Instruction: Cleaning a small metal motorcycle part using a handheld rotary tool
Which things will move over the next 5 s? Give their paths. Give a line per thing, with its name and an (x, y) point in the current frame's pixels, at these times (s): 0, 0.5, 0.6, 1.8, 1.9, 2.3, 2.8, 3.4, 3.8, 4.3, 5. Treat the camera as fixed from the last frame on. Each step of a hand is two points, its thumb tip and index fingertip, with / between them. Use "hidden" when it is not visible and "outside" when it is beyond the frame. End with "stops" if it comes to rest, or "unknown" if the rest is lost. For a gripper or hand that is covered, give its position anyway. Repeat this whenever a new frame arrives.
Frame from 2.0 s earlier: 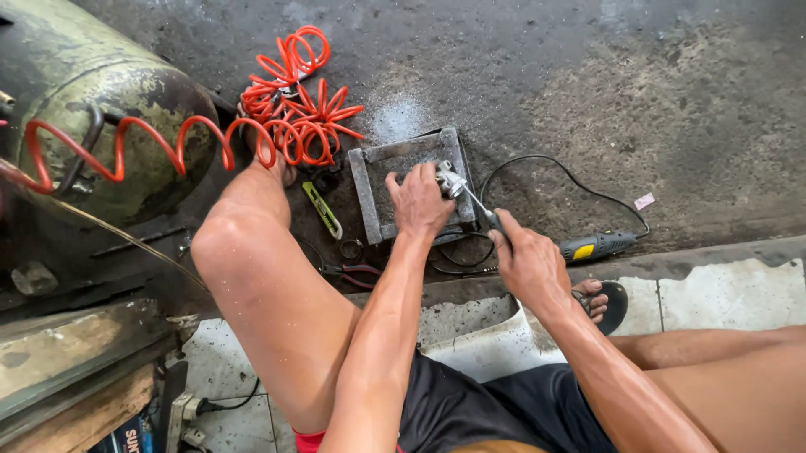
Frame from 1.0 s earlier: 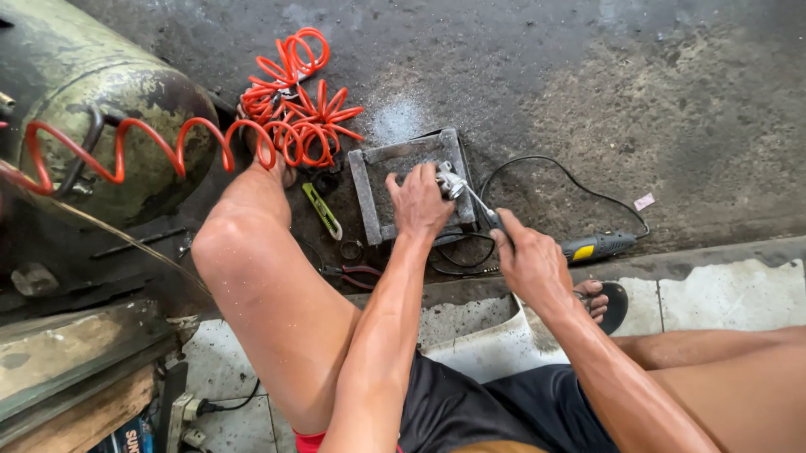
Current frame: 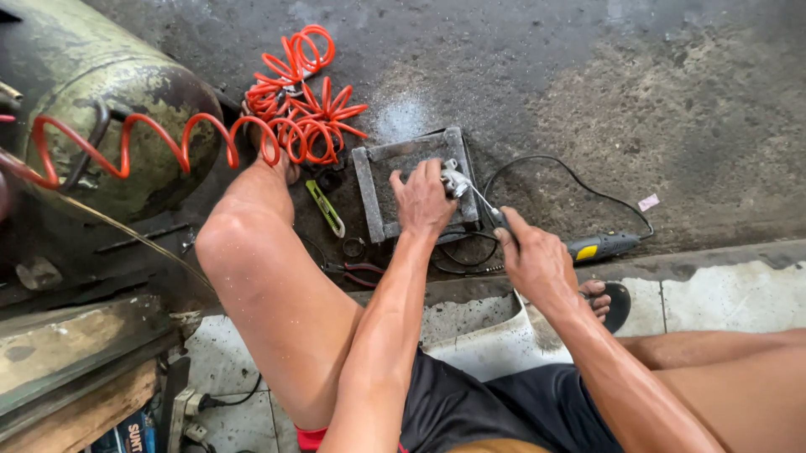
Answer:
black rotary tool handpiece with metal bit: (497, 218) (489, 220) (500, 217) (494, 219) (491, 222) (491, 226) (490, 225) (495, 220) (498, 219) (495, 219) (517, 206)
right hand: (497, 234)/(497, 213) (496, 235)/(496, 214) (498, 234)/(499, 213) (497, 235)/(496, 215) (495, 237)/(495, 217) (495, 237)/(496, 216) (495, 237)/(495, 217) (498, 235)/(499, 214) (497, 236)/(498, 214) (497, 236)/(498, 215) (514, 224)/(516, 200)

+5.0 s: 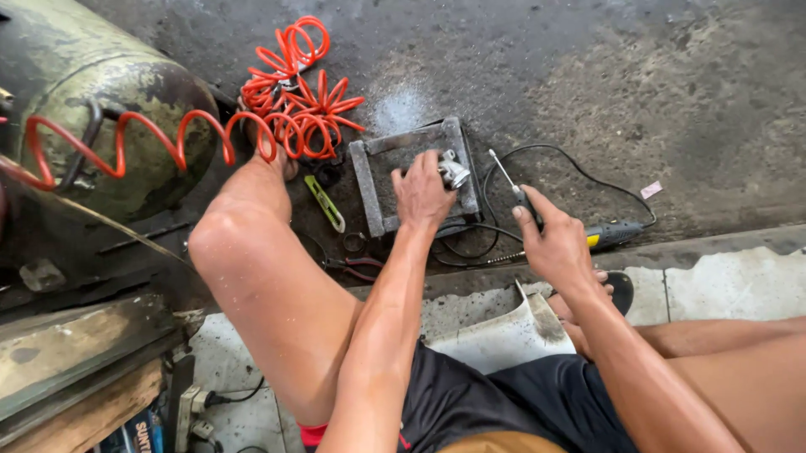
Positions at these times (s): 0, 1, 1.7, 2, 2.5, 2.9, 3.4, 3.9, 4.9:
black rotary tool handpiece with metal bit: (520, 196) (506, 220) (502, 209) (497, 208) (495, 212) (513, 213) (499, 219) stops
left hand: (450, 184)/(439, 158) (472, 187)/(447, 155) (478, 187)/(446, 156) (491, 201)/(444, 155) (494, 213)/(445, 157) (478, 193)/(448, 158) stops
right hand: (518, 214)/(520, 190) (509, 230)/(506, 221) (506, 218)/(502, 206) (501, 216)/(498, 198) (502, 219)/(496, 205) (518, 223)/(514, 216) (500, 228)/(497, 229) (498, 226)/(497, 229) (493, 226)/(494, 227)

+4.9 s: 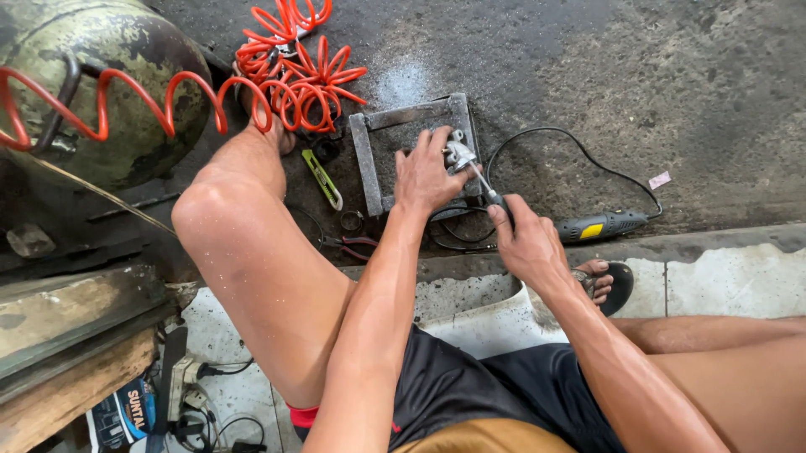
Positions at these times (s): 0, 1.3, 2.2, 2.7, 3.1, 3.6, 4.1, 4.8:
small silver metal motorcycle part: (460, 152) (477, 336) (460, 149) stops
left hand: (480, 171)/(452, 131) (497, 346)/(468, 310) (480, 169)/(453, 128) stops

